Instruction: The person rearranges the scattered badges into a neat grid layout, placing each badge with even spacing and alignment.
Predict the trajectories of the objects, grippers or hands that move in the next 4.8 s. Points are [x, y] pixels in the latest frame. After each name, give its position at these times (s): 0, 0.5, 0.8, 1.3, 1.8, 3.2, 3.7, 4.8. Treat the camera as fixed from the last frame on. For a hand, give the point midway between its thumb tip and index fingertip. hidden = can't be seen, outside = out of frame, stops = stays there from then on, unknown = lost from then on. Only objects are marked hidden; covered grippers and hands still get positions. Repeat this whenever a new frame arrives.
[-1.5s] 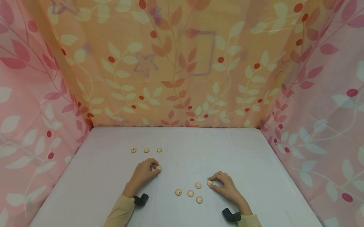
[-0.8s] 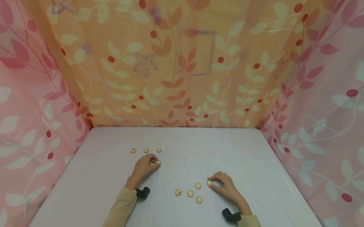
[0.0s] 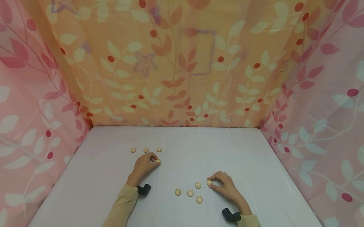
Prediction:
round cream badge with dark mark: [178, 192] [178, 192] [178, 192] [178, 192] [178, 192] [178, 192] [178, 193] [169, 185]
left hand: [157, 162] [157, 163] [157, 162] [159, 165] [163, 170] [178, 193] [178, 195] [169, 187]

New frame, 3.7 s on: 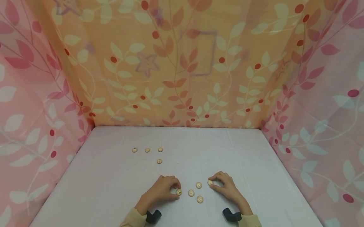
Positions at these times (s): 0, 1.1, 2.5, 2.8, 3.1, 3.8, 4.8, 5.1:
round cream badge with dark mark: [179, 192] [170, 185] [148, 165] [146, 163] stops
left hand: [179, 195] [170, 187] [147, 166] [145, 164] stops

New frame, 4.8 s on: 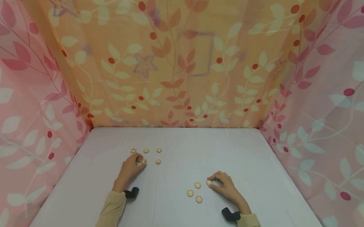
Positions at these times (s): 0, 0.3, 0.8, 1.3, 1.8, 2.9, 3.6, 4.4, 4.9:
left hand: [143, 162] [144, 163] [153, 166] [166, 171] [179, 183] [191, 196] [190, 196] [189, 197] [188, 193]

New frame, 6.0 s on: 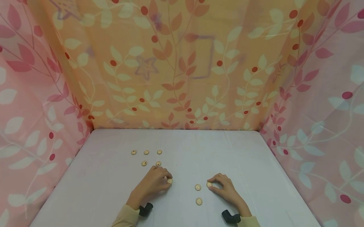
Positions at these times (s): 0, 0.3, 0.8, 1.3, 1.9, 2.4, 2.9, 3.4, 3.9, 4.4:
round cream badge: [169, 181] [165, 179] [156, 174] [146, 169] [135, 166] [130, 165] [130, 164] [130, 164] [130, 164] hidden
left hand: [170, 182] [165, 181] [156, 176] [145, 170] [134, 167] [129, 165] [129, 164] [128, 165] [129, 164] [137, 163]

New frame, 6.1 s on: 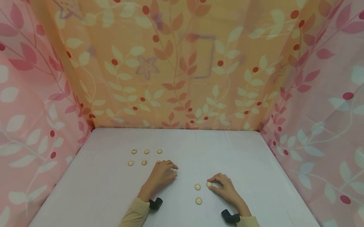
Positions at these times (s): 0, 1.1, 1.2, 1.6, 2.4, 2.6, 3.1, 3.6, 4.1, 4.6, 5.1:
round cream badge: [197, 187] [197, 187] [197, 187] [198, 187] [197, 187] [197, 188] [195, 187] [187, 183] [177, 180] [168, 178] [160, 177]
left hand: [176, 173] [195, 186] [196, 187] [198, 188] [198, 189] [198, 189] [195, 188] [187, 185] [177, 182] [168, 179] [160, 178]

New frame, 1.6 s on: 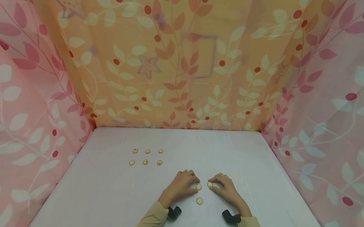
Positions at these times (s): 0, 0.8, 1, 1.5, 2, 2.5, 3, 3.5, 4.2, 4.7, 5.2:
round cream badge: [198, 187] [198, 187] [198, 188] [195, 186] [188, 183] [178, 180] [169, 178] [161, 177] [158, 177] [158, 176] hidden
left hand: [198, 188] [199, 189] [199, 189] [196, 188] [188, 185] [178, 181] [169, 179] [161, 178] [157, 178] [159, 176] [166, 176]

